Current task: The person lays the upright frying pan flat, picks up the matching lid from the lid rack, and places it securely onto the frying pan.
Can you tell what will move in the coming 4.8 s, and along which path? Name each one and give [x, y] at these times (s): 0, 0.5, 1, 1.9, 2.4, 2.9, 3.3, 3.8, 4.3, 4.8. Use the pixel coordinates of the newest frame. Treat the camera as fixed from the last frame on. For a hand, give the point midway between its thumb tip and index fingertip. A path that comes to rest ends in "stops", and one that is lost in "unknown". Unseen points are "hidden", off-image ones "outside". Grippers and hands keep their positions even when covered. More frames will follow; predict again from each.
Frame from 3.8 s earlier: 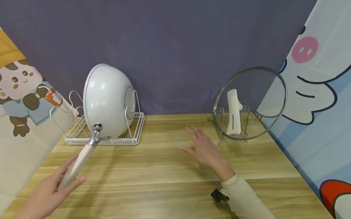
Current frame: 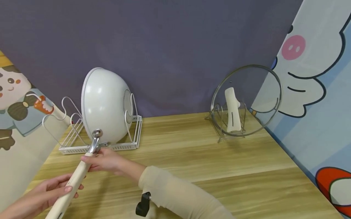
white frying pan with long handle: [106, 108] [106, 108] [106, 108] [106, 108] [102, 77] [104, 61] [98, 58] [112, 63] [127, 64] [129, 63]
left hand: [72, 182] [74, 188] [73, 189] [74, 197] [71, 192] [92, 178] [105, 175] [117, 174] [130, 175] [140, 176]
right hand: [82, 160] [84, 156] [85, 155] [84, 158] [78, 154] [88, 142] [95, 135] [107, 144] [118, 144] [126, 143]

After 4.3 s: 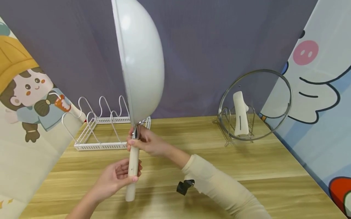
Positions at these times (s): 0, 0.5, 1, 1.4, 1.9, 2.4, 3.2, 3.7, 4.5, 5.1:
white frying pan with long handle: [140, 67] [142, 65] [143, 65] [157, 66] [169, 67] [177, 69] [182, 72] [186, 73] [194, 82] [192, 78]
left hand: [139, 171] [147, 172] [155, 172] [161, 172] [170, 177] [173, 176] [171, 178] [170, 179] [171, 178] [174, 170]
right hand: [129, 141] [136, 140] [141, 139] [150, 139] [159, 143] [164, 142] [164, 145] [164, 147] [166, 151] [163, 152]

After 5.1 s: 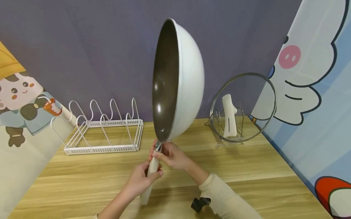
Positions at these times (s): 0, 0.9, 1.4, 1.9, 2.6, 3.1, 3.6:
white frying pan with long handle: [177, 83] [179, 87] [179, 87] [178, 87] [184, 86] [178, 85] [184, 92]
left hand: [163, 172] [162, 174] [160, 172] [157, 174] [157, 174] [149, 173] [150, 176]
right hand: [152, 154] [153, 156] [153, 156] [151, 156] [157, 156] [200, 121] [223, 66]

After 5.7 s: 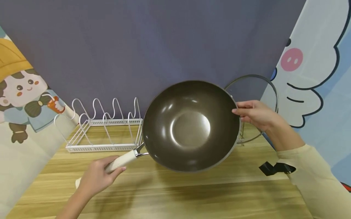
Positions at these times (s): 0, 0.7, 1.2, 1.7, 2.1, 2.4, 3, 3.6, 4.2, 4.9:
white frying pan with long handle: [190, 127] [185, 128] [186, 134] [185, 136] [183, 136] [182, 138] [182, 143] [182, 146] [182, 149] [183, 151]
left hand: [123, 166] [111, 156] [109, 155] [106, 155] [104, 156] [101, 158] [99, 160] [101, 163] stops
right hand: [234, 108] [236, 119] [234, 125] [233, 130] [232, 131] [230, 135] [229, 141] [229, 140] [229, 144] [228, 145]

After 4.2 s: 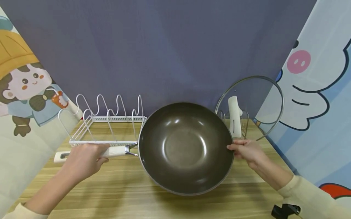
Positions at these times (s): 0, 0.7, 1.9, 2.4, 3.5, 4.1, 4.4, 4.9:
white frying pan with long handle: [185, 148] [186, 150] [187, 156] [185, 156] [185, 160] [183, 161] [182, 162] [181, 162]
left hand: [106, 159] [106, 160] [106, 163] [107, 162] [106, 164] stops
right hand: [232, 145] [231, 146] [234, 153] [232, 153] [230, 155] [228, 155] [227, 156] [224, 155]

